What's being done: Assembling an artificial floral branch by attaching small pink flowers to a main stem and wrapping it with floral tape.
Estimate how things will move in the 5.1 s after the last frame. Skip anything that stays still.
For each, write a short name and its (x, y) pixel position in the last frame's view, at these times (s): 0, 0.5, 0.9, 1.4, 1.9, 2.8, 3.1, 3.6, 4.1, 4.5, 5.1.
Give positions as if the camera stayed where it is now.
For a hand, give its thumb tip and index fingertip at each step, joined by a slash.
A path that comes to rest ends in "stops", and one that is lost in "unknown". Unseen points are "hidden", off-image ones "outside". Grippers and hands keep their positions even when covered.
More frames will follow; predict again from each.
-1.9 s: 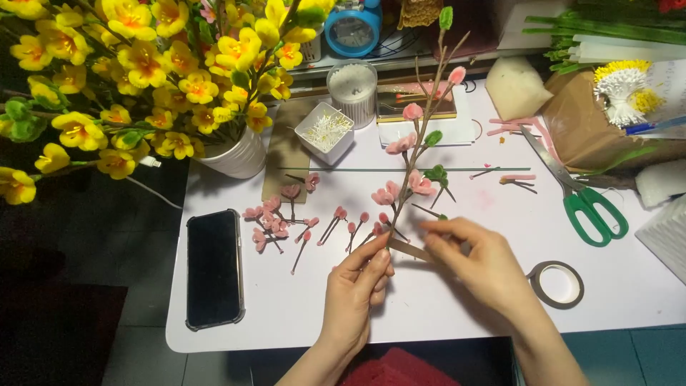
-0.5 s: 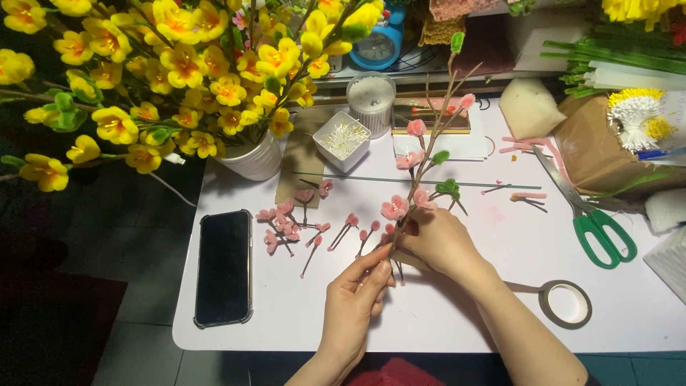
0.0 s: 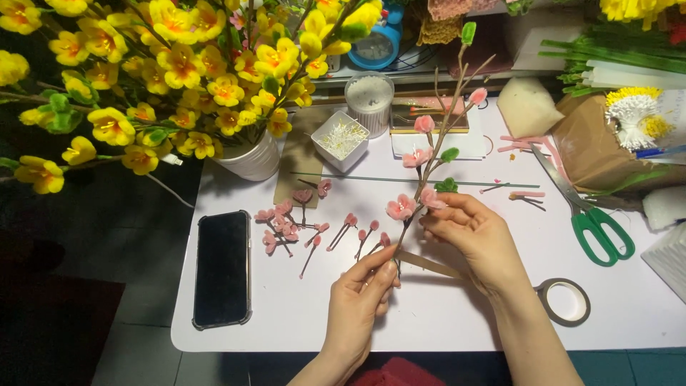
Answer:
artificial pink blossom branch: (427, 172) (433, 176) (436, 175) (435, 177) (436, 177) (441, 179) (460, 184) (464, 180) (492, 186) (472, 175) (491, 185)
small pink bud on stem: hidden (438, 223) (435, 228) (426, 231) (425, 235) (425, 237) (426, 239) (424, 231) (440, 236) (454, 240) (452, 232)
left hand: (393, 267)/(396, 247) (398, 268)/(402, 247) (399, 270)/(400, 246) (400, 269)/(402, 250) (403, 267)/(404, 250) (403, 272)/(402, 270) (403, 272)/(404, 269) (406, 268)/(406, 273) (429, 273)/(425, 274) (425, 280)/(425, 297) (426, 284)/(433, 300)
right hand: (428, 225)/(431, 201) (425, 239)/(435, 229) (423, 244)/(428, 233) (413, 244)/(422, 233) (415, 248)/(422, 239) (413, 263)/(412, 257) (413, 263)/(417, 258) (420, 269)/(414, 261) (436, 262)/(435, 257) (437, 275)/(432, 271) (439, 274)/(432, 275)

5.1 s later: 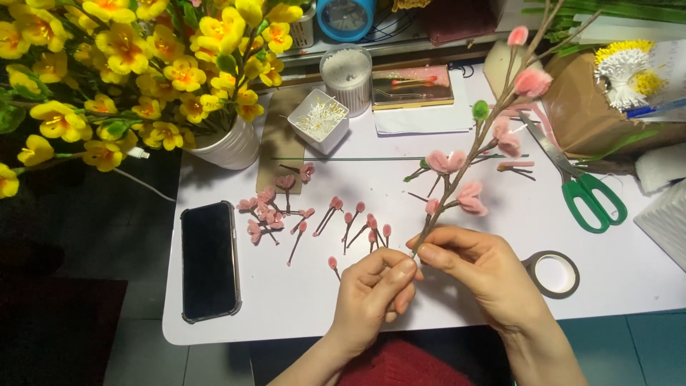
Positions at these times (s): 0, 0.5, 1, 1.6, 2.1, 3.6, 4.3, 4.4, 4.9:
artificial pink blossom branch: (473, 155) (455, 142) (474, 140) (461, 138) (478, 148) (427, 141) (437, 144) (442, 145) (443, 148)
small pink bud on stem: (432, 208) (437, 201) (433, 198) (434, 195) (440, 197) (419, 201) (424, 208) stops
left hand: (409, 263)/(417, 279) (411, 254)/(410, 269) (412, 259)/(410, 266) (407, 256)/(407, 265) (413, 258)/(403, 233) (387, 254)/(390, 226) (390, 259)/(397, 233) (392, 260)/(400, 236) (397, 258)/(404, 242)
right hand: (422, 253)/(416, 253) (420, 247)/(418, 242) (422, 247)/(420, 241) (415, 244)/(412, 241) (418, 245)/(416, 249) (432, 215)/(421, 203) (411, 236)/(407, 230) (411, 232)/(412, 234) (410, 232)/(416, 240)

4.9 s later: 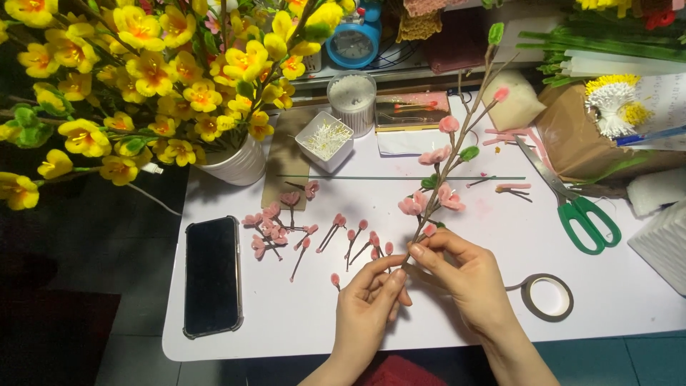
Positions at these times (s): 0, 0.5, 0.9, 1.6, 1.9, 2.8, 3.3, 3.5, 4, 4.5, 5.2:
artificial pink blossom branch: (445, 169) (455, 173) (473, 180) (455, 175) (451, 170) (443, 168) (432, 170) (456, 181) (465, 186) (446, 183) (410, 181)
small pink bud on stem: (430, 231) (433, 231) (439, 238) (435, 232) (430, 231) (423, 234) (411, 236) (420, 247) (423, 253) (422, 247) (406, 229)
left hand: (401, 275)/(407, 260) (401, 272)/(407, 263) (403, 276)/(407, 265) (402, 271)/(407, 260) (399, 271)/(406, 260) (401, 268)/(404, 266) (389, 270)/(391, 271) (395, 283)/(397, 279) (396, 287)/(399, 285) (397, 281)/(400, 281) (384, 265)/(388, 264)
right hand: (413, 250)/(418, 258) (420, 252)/(420, 254) (422, 241)/(436, 244) (413, 266)/(415, 262) (409, 267)/(413, 259) (409, 274)/(416, 266) (428, 243)/(426, 232) (458, 203)/(448, 177) (477, 178)/(484, 171) (497, 165)/(470, 157) (396, 274)/(400, 280)

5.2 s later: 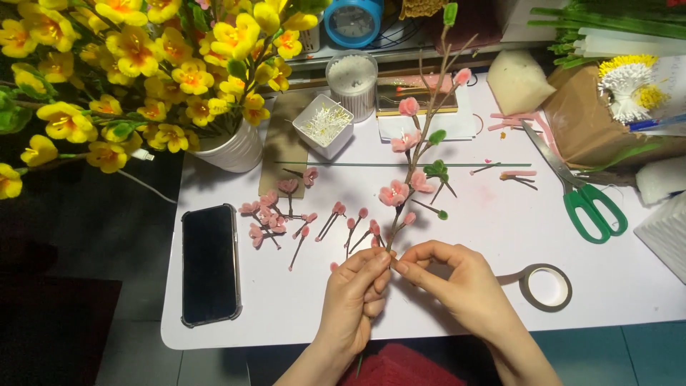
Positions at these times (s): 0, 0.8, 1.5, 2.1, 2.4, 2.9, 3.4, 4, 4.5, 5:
artificial pink blossom branch: (413, 169) (410, 166) (416, 168) (438, 167) (445, 167) (429, 171) (429, 176) (403, 163) (408, 163) (411, 160)
small pink bud on stem: (408, 219) (407, 220) (412, 219) (397, 214) (401, 223) (390, 221) (379, 233) (365, 221) (374, 207) (377, 207)
small pink blossom on stem: (309, 177) (309, 177) (309, 177) (309, 177) (309, 177) (309, 177) (305, 179) (347, 214) (420, 232) (411, 231)
left hand: (386, 255)/(389, 254) (385, 254)/(388, 256) (388, 254)/(393, 254) (388, 256)/(389, 265) (394, 270)/(386, 271) (383, 265)/(385, 272) (371, 277)/(374, 280) (361, 266)/(364, 270) (371, 254)/(373, 258) (375, 252)/(373, 247)
right hand: (398, 265)/(401, 271) (398, 268)/(401, 270) (395, 264)/(393, 248) (398, 264)/(396, 251) (401, 268)/(400, 260) (396, 271)/(399, 263) (310, 199)/(303, 192) (354, 205)/(366, 209) (424, 234)/(417, 225) (413, 233)/(401, 228)

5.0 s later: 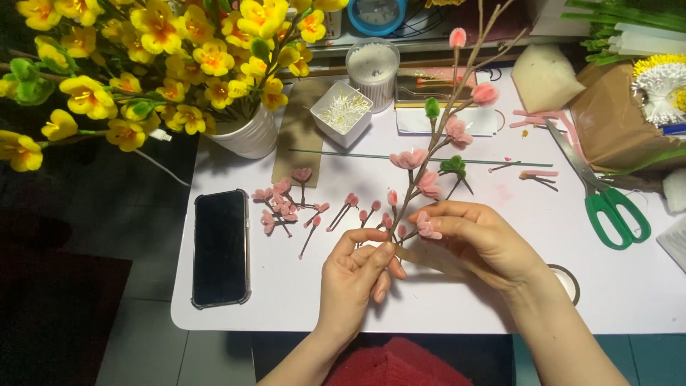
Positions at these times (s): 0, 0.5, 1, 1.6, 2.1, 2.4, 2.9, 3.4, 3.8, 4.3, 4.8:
artificial pink blossom branch: (431, 153) (427, 154) (429, 155) (444, 155) (444, 147) (458, 148) (481, 149) (476, 151) (478, 152) (482, 145) (470, 146)
small pink bud on stem: (392, 199) (393, 200) (396, 202) (404, 206) (403, 198) (409, 201) (431, 207) (454, 212) (452, 210) (451, 208) (449, 206)
small pink blossom on stem: (426, 226) (422, 225) (418, 229) (425, 231) (421, 221) (423, 229) (425, 210) (425, 219) (430, 215) (419, 221) (415, 219)
left hand: (389, 246)/(387, 240) (393, 247)/(391, 248) (395, 249)/(390, 253) (399, 253)/(391, 262) (395, 249)/(398, 258) (399, 260)/(404, 269) (413, 256)/(417, 251) (413, 258)/(419, 272) (422, 237)/(417, 189) (429, 234)/(414, 195) (438, 233)/(419, 185)
right hand: (428, 229)/(416, 222) (425, 230)/(410, 221) (419, 233)/(411, 226) (407, 251)/(403, 242) (406, 241)/(398, 233) (413, 254)/(413, 257) (421, 240)/(420, 240) (428, 254)/(423, 255) (428, 248)/(421, 245) (428, 241)/(423, 242) (426, 247)/(418, 245)

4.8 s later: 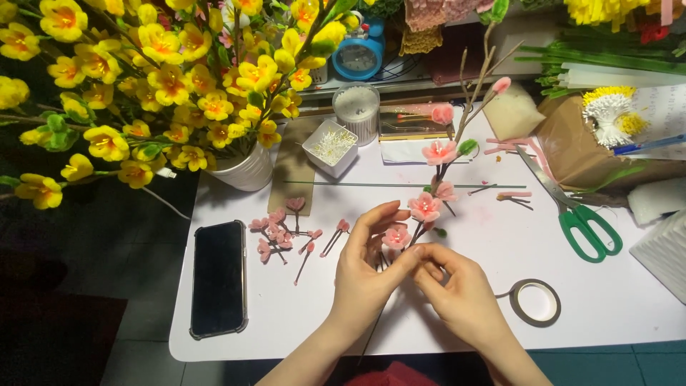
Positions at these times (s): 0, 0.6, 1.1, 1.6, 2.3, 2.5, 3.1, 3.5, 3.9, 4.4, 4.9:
artificial pink blossom branch: (442, 172) (406, 173) (429, 168) (444, 168) (442, 172) (437, 172) (437, 173) (446, 171) (447, 171) (461, 177) (469, 178)
small pink bud on stem: (428, 225) (413, 225) (431, 216) (440, 213) (439, 211) (434, 209) (431, 212) (438, 214) (439, 219) (450, 230) (456, 217)
small pink blossom on stem: (396, 237) (384, 239) (395, 236) (410, 233) (407, 225) (404, 223) (402, 228) (409, 227) (404, 226) (410, 233) (416, 218)
left hand: (417, 249)/(398, 207) (402, 213)/(392, 180) (404, 246)/(388, 205) (408, 289)/(395, 254) (403, 258)/(405, 262) (400, 256)/(399, 265) (400, 259)/(392, 268) (402, 260)/(395, 270) (403, 264)/(399, 270) (410, 273)/(404, 275) (407, 263)/(407, 253)
right hand: (412, 265)/(405, 264) (400, 266)/(399, 270) (411, 255)/(408, 256) (415, 250)/(411, 251) (416, 251)/(410, 248) (414, 252)/(410, 248) (411, 253)/(419, 241) (409, 249)/(414, 239) (412, 257)/(414, 253) (421, 270)/(420, 262) (420, 253)/(420, 246)

